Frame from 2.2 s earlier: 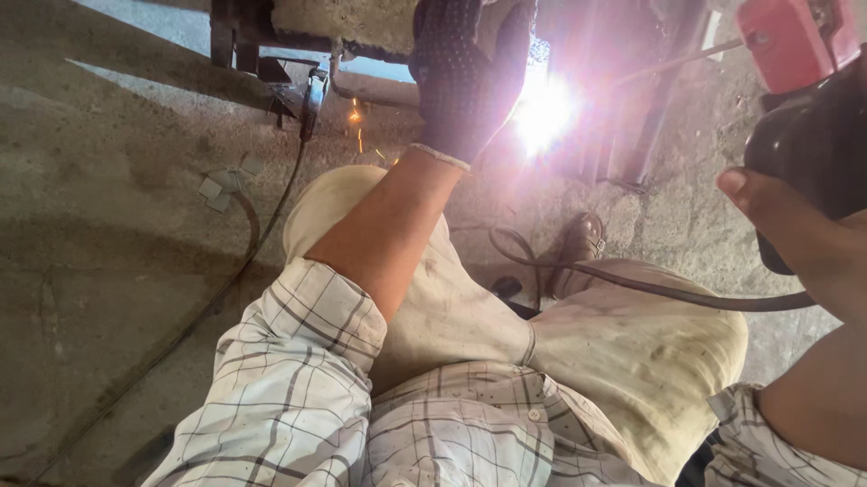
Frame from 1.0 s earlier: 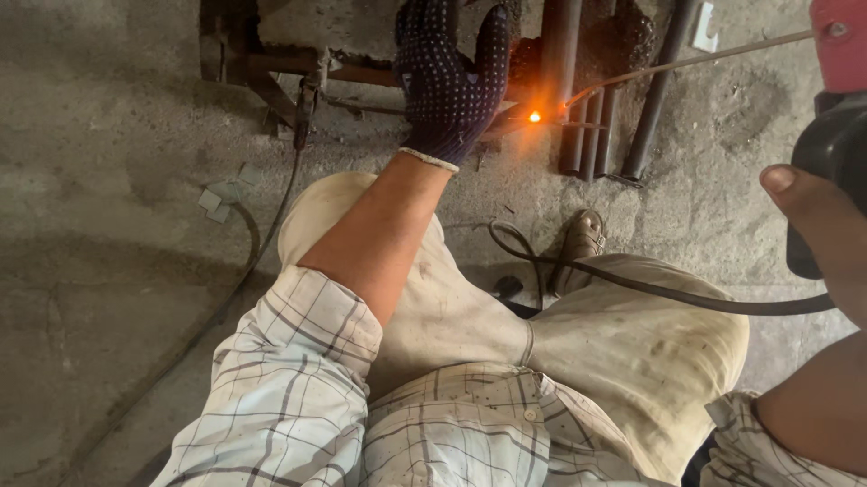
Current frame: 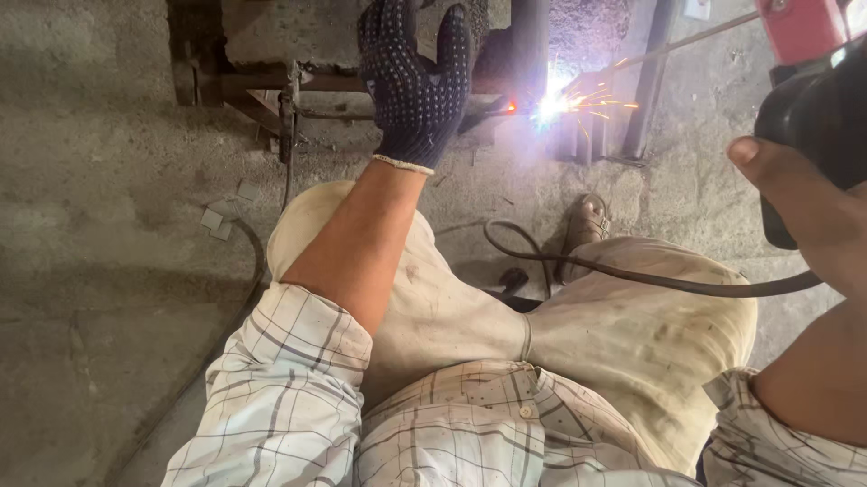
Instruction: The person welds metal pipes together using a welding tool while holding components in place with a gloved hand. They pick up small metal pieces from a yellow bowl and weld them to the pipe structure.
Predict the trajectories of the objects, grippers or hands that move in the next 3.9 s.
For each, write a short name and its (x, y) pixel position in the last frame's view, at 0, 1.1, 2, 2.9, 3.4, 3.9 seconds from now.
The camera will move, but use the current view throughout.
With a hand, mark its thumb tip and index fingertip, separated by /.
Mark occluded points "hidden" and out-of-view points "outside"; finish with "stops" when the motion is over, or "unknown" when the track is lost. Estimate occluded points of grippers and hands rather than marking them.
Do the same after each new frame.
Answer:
red and black welding electrode holder: (813, 115) (811, 126) (812, 124) (760, 234) (599, 300) (592, 287)
left hand: (457, 13)/outside (461, 23)/outside (448, 19)/outside (440, 18)/outside unknown
right hand: (736, 137)/(778, 135) (747, 158)/(785, 158) (741, 157)/(787, 147) (679, 247)/(738, 218) (556, 298)/(612, 270) (553, 286)/(606, 258)

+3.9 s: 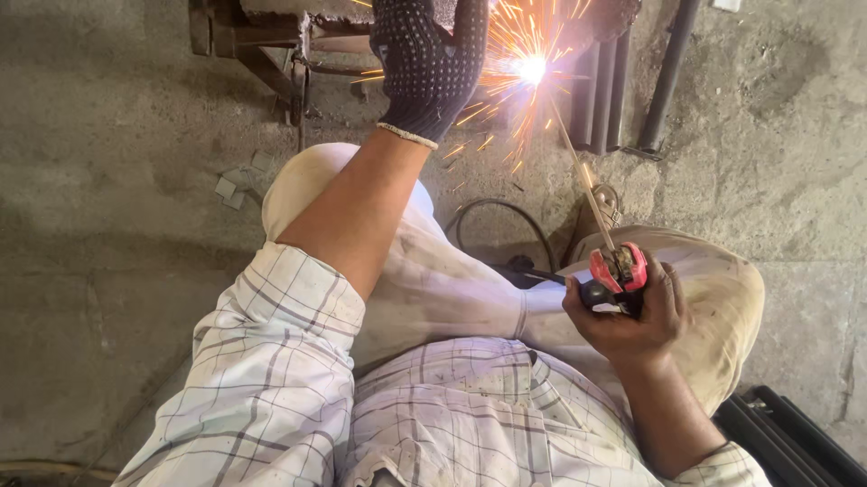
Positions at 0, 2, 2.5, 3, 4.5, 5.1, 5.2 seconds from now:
red and black welding electrode holder: (614, 280) (693, 254) (725, 198) (723, 227) (709, 368) (712, 310) (709, 311)
dark steel pipe: (542, 32) (542, 32) (542, 32) outside outside stops
dark steel pipe: (584, 101) (584, 101) (584, 101) (584, 101) (584, 101) (549, 63) (551, 64)
right hand: (573, 276)/(631, 251) (644, 251)/(689, 231) (769, 182)/(743, 176) (753, 217)/(727, 214) (733, 365)/(705, 358) (731, 311)/(710, 300) (728, 312)/(707, 301)

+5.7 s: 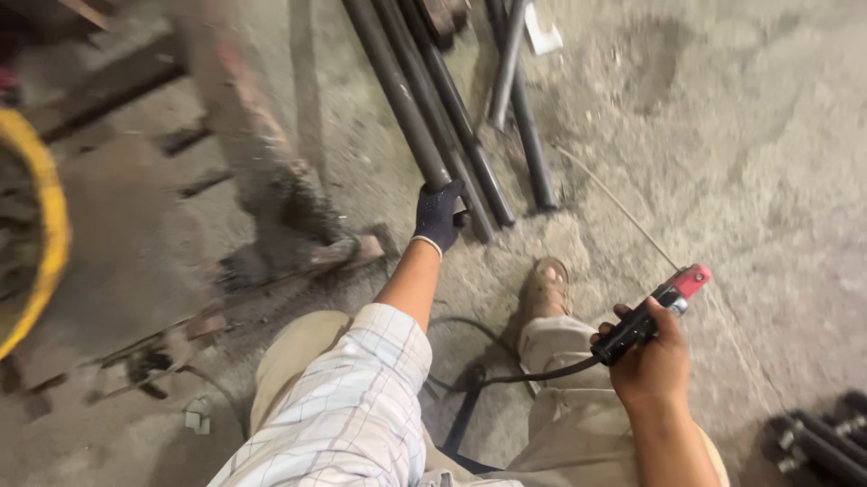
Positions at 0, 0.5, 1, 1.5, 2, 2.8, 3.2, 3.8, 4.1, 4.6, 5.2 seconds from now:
red and black welding electrode holder: (650, 315) (624, 288) (605, 255) (584, 259) (592, 256) (592, 251) (594, 245) (589, 238) (587, 234) (582, 237) (576, 240)
dark steel pipe: (400, 95) (289, 241) (300, 236) (263, 210) (264, 200) (212, 216) (257, 236) (237, 292) (251, 298) (265, 299) (253, 331)
left hand: (459, 181)/(449, 179) (375, 294)/(384, 290) (407, 384)/(392, 339) (430, 354)/(407, 313) (437, 345)/(404, 297) (387, 294)/(383, 268) (363, 268)/(377, 256) (335, 275)/(341, 262) (334, 273)/(345, 263) (303, 265)/(346, 267) (308, 291)/(338, 288)
right hand: (656, 305)/(639, 306) (615, 274)/(617, 272) (589, 239)/(591, 240) (565, 242)/(571, 244) (573, 236)/(575, 237) (574, 230)/(576, 230) (578, 227)/(578, 225) (572, 223)/(574, 222) (568, 220)/(570, 217) (564, 221)/(567, 218) (560, 223)/(562, 222)

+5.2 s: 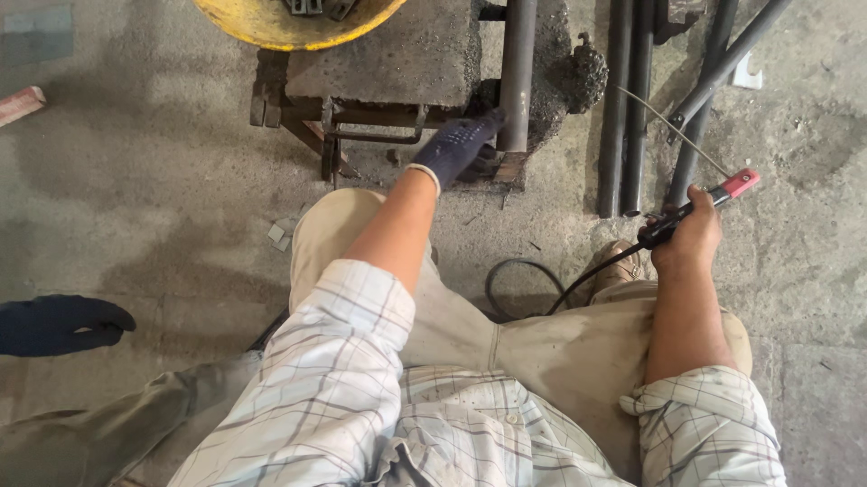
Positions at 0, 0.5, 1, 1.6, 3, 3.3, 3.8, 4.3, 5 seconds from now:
red and black welding electrode holder: (698, 210) (700, 208) (702, 205) (697, 215) (698, 223) (697, 222) (714, 210) (707, 200) (629, 228)
dark steel pipe: (518, 74) (510, 79) (510, 81) (493, 118) stops
small flat metal plate: hidden hidden hidden hidden (330, 51) (327, 39) (436, 95) (526, 135) (512, 136)
left hand: (499, 114)/(500, 139) (508, 119)/(509, 132) (503, 103)/(511, 118) (443, 70)/(428, 101) (308, 40)/(297, 44) (301, 57)/(295, 57) (430, 115)/(431, 117) (486, 133)/(488, 133) (486, 133)/(481, 127)
right hand: (697, 187)/(691, 194) (696, 184)/(692, 192) (701, 184)/(694, 191) (691, 195)/(688, 205) (688, 205)/(692, 209) (693, 206)/(693, 212) (700, 204)/(712, 201) (652, 226)/(703, 202) (581, 259)/(650, 211)

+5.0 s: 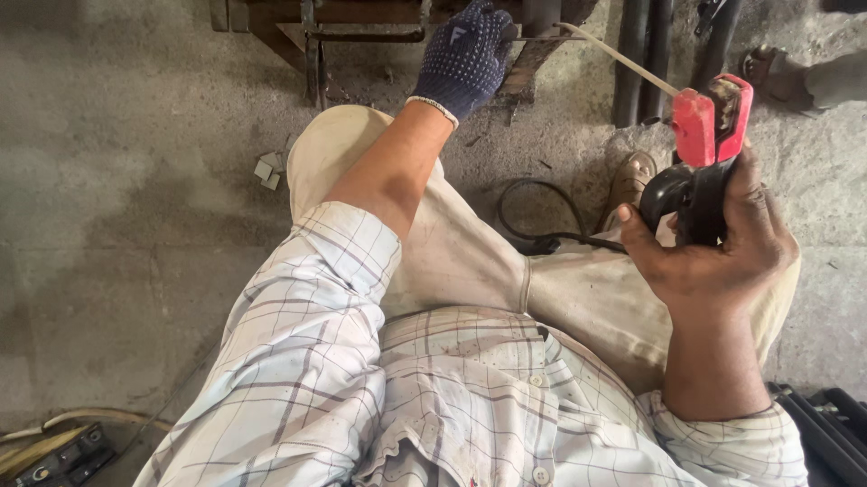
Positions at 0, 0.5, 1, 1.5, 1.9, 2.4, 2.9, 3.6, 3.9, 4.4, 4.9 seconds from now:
red and black welding electrode holder: (700, 169) (702, 166) (697, 167) (680, 174) (675, 180) (676, 185) (670, 182) (750, 160) (797, 158) (774, 125) (758, 50)
small flat metal plate: (545, 38) (540, 37) (536, 35) (538, 35) hidden hidden hidden (551, 37) (575, 45) stops
left hand: (511, 34)/(505, 26) (502, 40)/(506, 20) (502, 32)/(498, 19) (502, 36)/(501, 18) (513, 32)/(503, 27) (512, 32)/(503, 21) (511, 38)/(503, 20) (509, 34)/(502, 35) (513, 41)/(509, 1) outside outside
right hand: (630, 204)/(735, 148) (629, 204)/(720, 153) (625, 210)/(738, 145) (625, 215)/(732, 150) (620, 211)/(710, 143) (620, 210)/(711, 146) (620, 215)/(714, 153) (659, 222)/(768, 171) (690, 221)/(847, 158) (690, 208)/(833, 121) (681, 146)/(790, 45)

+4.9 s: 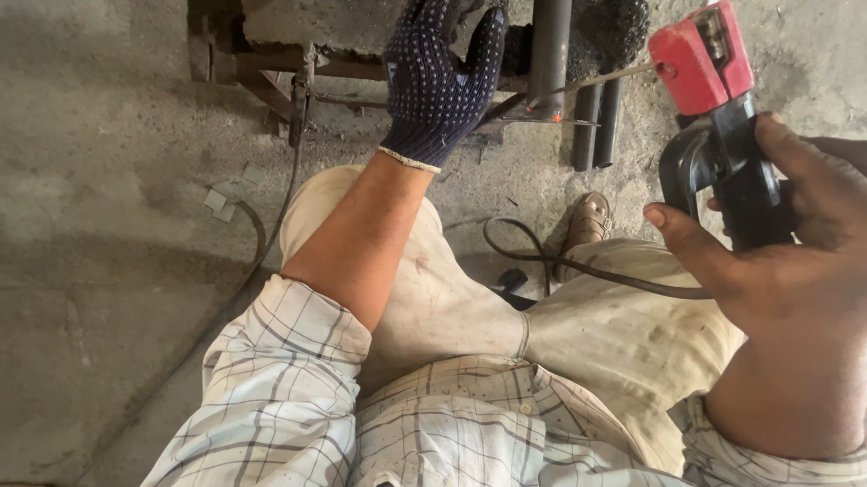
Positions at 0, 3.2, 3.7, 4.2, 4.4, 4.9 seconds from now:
red and black welding electrode holder: (725, 135) (790, 148) (792, 156) (787, 165) (790, 161) (790, 158)
right hand: (662, 210)/(752, 134) (723, 218)/(825, 157) (726, 213)/(802, 165) (739, 228)/(802, 193) (735, 216)/(803, 188) (743, 220)/(824, 181)

